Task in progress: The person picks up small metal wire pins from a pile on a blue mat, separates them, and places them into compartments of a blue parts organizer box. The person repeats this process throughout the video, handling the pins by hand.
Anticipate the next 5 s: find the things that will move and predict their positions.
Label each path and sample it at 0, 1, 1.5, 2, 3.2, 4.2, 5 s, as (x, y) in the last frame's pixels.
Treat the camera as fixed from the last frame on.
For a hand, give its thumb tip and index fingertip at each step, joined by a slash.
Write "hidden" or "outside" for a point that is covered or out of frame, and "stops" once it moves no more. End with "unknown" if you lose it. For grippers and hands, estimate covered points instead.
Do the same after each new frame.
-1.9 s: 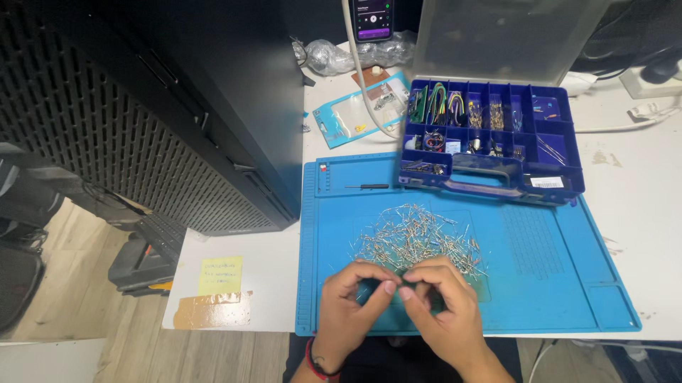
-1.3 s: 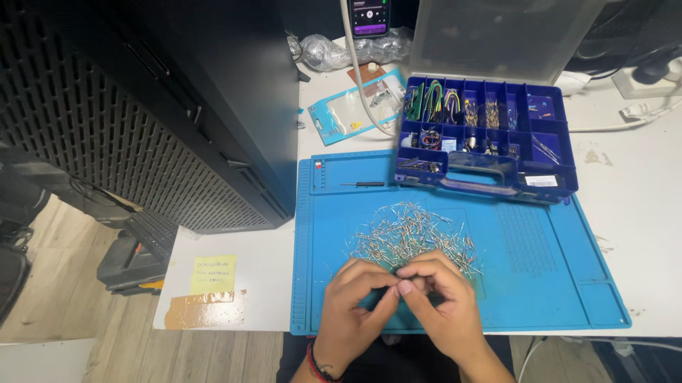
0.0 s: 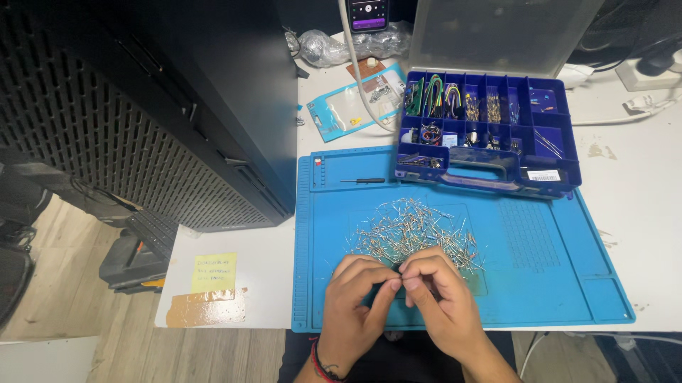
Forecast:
left hand: (398, 280)/(399, 282) (403, 283)/(400, 280) (404, 283)/(402, 283) (404, 280)/(401, 280) (395, 279)/(393, 267) (390, 277)/(398, 272) (360, 277)/(360, 258)
right hand: (410, 280)/(403, 281) (409, 275)/(402, 280) (414, 275)/(405, 280) (429, 271)/(422, 263) (390, 294)/(389, 249) (498, 134)/(520, 75) (496, 204)/(530, 178)

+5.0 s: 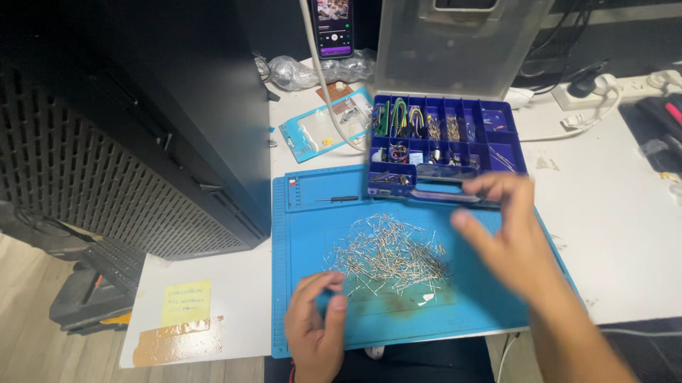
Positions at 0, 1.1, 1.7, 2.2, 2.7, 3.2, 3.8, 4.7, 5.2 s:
left hand: (339, 297)/(338, 277) (304, 300)/(308, 299) (359, 298)/(366, 300) (384, 293)/(386, 297) (387, 295)/(387, 297) (392, 297)/(387, 301) (392, 299)/(388, 301) (386, 297)/(382, 298) (385, 295)/(382, 296)
right hand: (460, 218)/(487, 192) (436, 287)/(440, 276) (410, 303)/(403, 296) (393, 295)/(386, 287) (397, 292)/(391, 292) (398, 291)/(390, 292) (400, 291)/(393, 293) (394, 298)/(394, 293) (394, 296)/(392, 293)

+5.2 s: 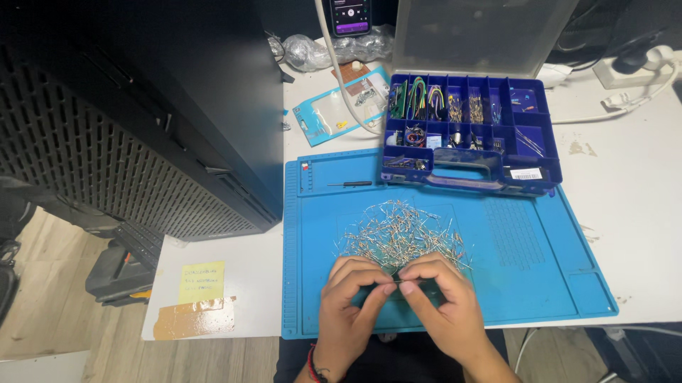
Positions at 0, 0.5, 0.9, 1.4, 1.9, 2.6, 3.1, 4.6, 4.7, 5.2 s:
left hand: (394, 282)/(391, 283) (391, 281)/(395, 281) (396, 283)/(398, 279) (386, 282)/(390, 285) (396, 287)/(391, 271) (393, 283)/(397, 283) (381, 279)/(379, 258) (389, 332)/(347, 289) (398, 333)/(352, 284) (400, 310)/(376, 267)
right hand: (405, 283)/(402, 280) (407, 278)/(401, 279) (405, 279)/(401, 280) (401, 286)/(398, 288) (403, 281)/(399, 278) (404, 282)/(400, 281) (393, 281)/(393, 276) (427, 326)/(430, 284) (418, 324)/(420, 281) (413, 297)/(417, 258)

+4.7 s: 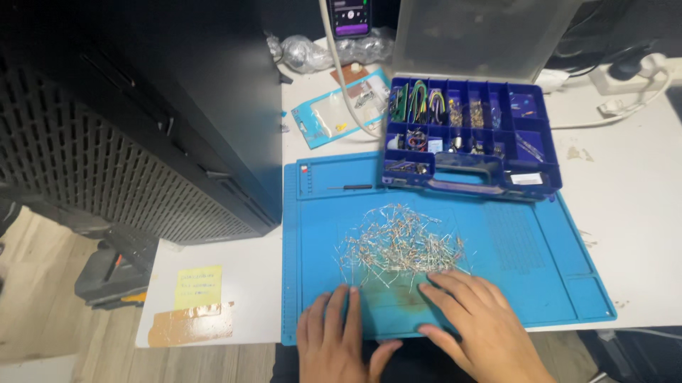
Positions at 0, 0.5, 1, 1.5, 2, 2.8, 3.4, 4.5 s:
left hand: (400, 341)/(354, 291) (403, 318)/(379, 275) (390, 297)/(396, 270) (386, 292)/(372, 277) (393, 262)/(387, 232) (392, 230)/(386, 233) (392, 225)/(396, 214) (397, 220)/(403, 218)
right hand: (419, 332)/(422, 289) (415, 305)/(420, 265) (413, 299)/(412, 255) (389, 265)/(386, 219) (406, 233)/(390, 212) (402, 241)/(402, 227) (402, 229)/(400, 221) (402, 224)/(400, 221)

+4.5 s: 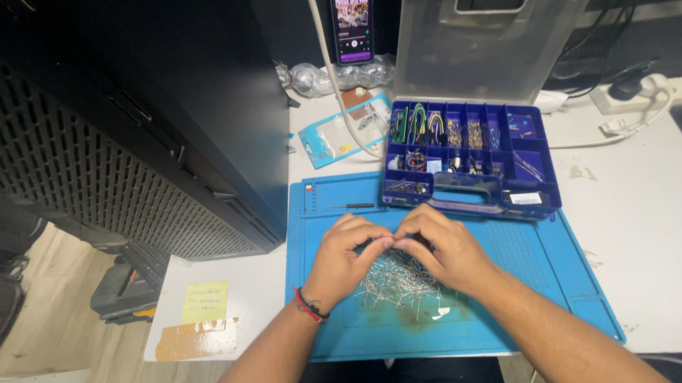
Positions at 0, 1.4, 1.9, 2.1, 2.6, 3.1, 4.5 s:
small metal wire pin: (393, 238) (396, 240) (396, 239) (398, 242) (397, 243) (398, 242) (477, 124)
left hand: (392, 238)/(398, 235) (392, 241)/(395, 233) (391, 242)/(397, 238) (392, 242)/(399, 238) (391, 241)/(398, 240) (392, 241)/(400, 240) (373, 230)/(378, 228)
right hand: (398, 242)/(396, 238) (398, 241)/(401, 242) (400, 242)/(403, 240) (400, 245)/(404, 243) (401, 245)/(406, 245) (400, 243)/(405, 245) (483, 133)/(487, 126)

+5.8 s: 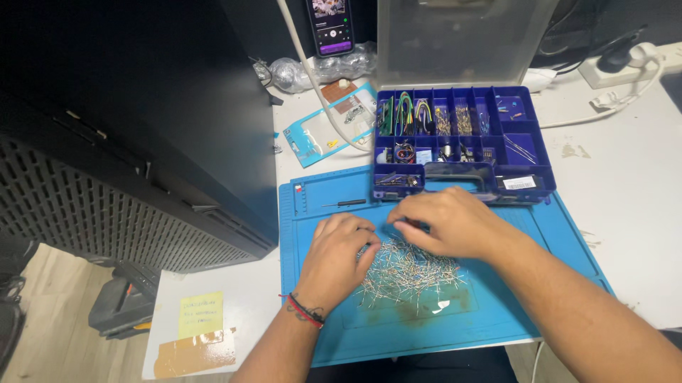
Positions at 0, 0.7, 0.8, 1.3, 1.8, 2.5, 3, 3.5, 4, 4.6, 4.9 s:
small metal wire pin: hidden hidden hidden (378, 235) (376, 234) (371, 221) (375, 228) stops
left hand: (375, 248)/(375, 247) (352, 224)/(355, 221) (364, 236)/(364, 216) (371, 238)/(375, 236) (370, 238)/(373, 236) (364, 229)/(370, 223) (371, 232)/(375, 229) (369, 230)/(374, 229) (368, 231)/(373, 229) (365, 231)/(371, 228) (372, 234)/(375, 230)
right hand: (395, 221)/(394, 224) (391, 242)/(388, 239) (390, 239)/(389, 235) (385, 239)/(388, 237) (385, 231)/(387, 231) (390, 220)/(389, 219) (384, 227)/(381, 225) (380, 232)/(382, 232) (380, 228)/(379, 227) (379, 224)/(372, 223) (378, 223)/(372, 224)

